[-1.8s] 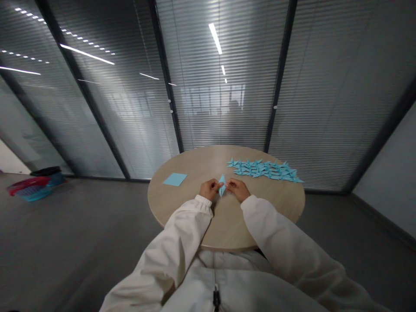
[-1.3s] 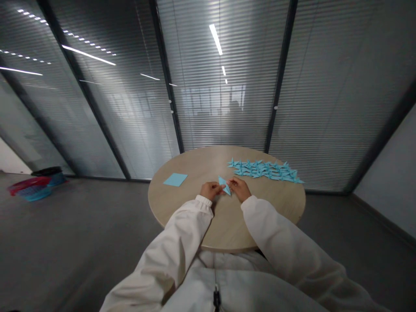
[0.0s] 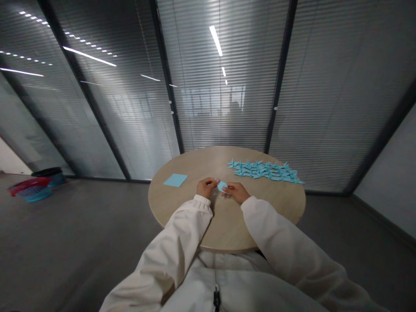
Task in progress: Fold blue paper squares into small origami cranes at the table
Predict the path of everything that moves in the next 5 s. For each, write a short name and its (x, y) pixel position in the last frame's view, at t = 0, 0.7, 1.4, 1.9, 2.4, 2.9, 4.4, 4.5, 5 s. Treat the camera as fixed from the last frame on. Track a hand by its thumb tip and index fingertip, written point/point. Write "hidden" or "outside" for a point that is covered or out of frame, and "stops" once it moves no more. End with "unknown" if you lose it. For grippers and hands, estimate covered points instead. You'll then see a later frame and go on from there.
left hand: (221, 180)/(219, 183) (215, 176)/(216, 181) (225, 185)/(219, 179) (223, 184)/(219, 184) (222, 184)/(219, 184) (224, 185)/(221, 183) stops
right hand: (222, 188)/(223, 192) (225, 184)/(226, 188) (224, 186)/(226, 189) (225, 186)/(225, 179) (222, 190)/(222, 186) (223, 187)/(224, 186) stops

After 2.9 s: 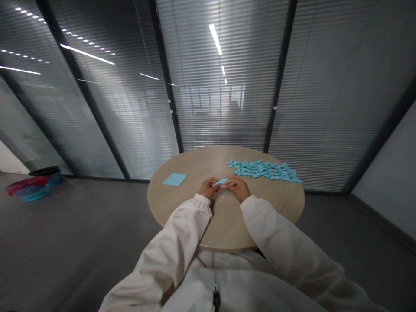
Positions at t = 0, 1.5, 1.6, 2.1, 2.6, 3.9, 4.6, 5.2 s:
right hand: (223, 187)/(223, 186) (224, 186)/(224, 186) (225, 185)/(225, 185) (225, 186)/(226, 185) (225, 186)/(229, 182) (225, 186)/(228, 181) (226, 187)/(231, 179) (227, 186)/(231, 178)

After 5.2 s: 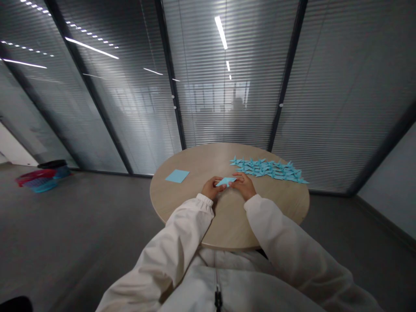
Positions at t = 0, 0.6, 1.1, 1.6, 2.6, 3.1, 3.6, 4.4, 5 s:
partly folded blue origami paper: (226, 181) (226, 181) (226, 183) (223, 182) (222, 184) (221, 184) (222, 184) (225, 188) (226, 191)
left hand: (227, 186)/(223, 181) (226, 186)/(223, 184) (225, 187)/(223, 185) (223, 186)/(222, 185) (226, 185)/(223, 189) (226, 184)/(223, 188) (226, 185)/(223, 189) (228, 188)/(225, 191) (229, 191)/(227, 190)
right hand: (230, 184)/(234, 176) (227, 187)/(231, 176) (228, 185)/(231, 174) (234, 178)/(233, 174) (229, 185)/(223, 180) (229, 185)/(223, 181) (229, 185)/(223, 180) (229, 184)/(229, 185) (228, 188)/(228, 188)

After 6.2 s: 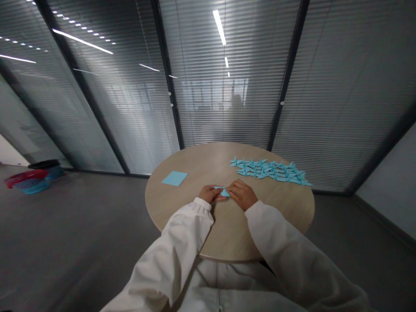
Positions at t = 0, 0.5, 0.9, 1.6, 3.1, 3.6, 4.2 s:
right hand: (228, 192)/(225, 192) (228, 190)/(223, 188) (226, 190)/(226, 189) (227, 188)/(226, 190) (227, 190)/(226, 192) (230, 186)/(228, 183) (229, 187)/(226, 185)

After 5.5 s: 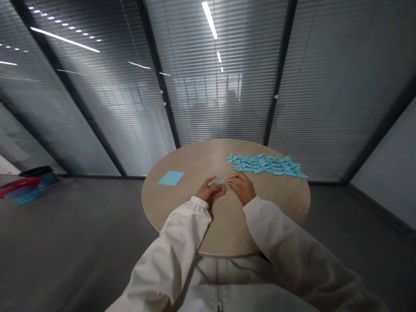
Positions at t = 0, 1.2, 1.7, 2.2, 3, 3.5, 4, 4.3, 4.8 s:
left hand: (222, 186)/(218, 177) (223, 190)/(218, 179) (223, 189)/(218, 179) (223, 188)/(217, 177) (223, 188)/(214, 173) (222, 187)/(215, 174) (221, 187)/(220, 184) (223, 189)/(223, 188) (224, 186)/(222, 187)

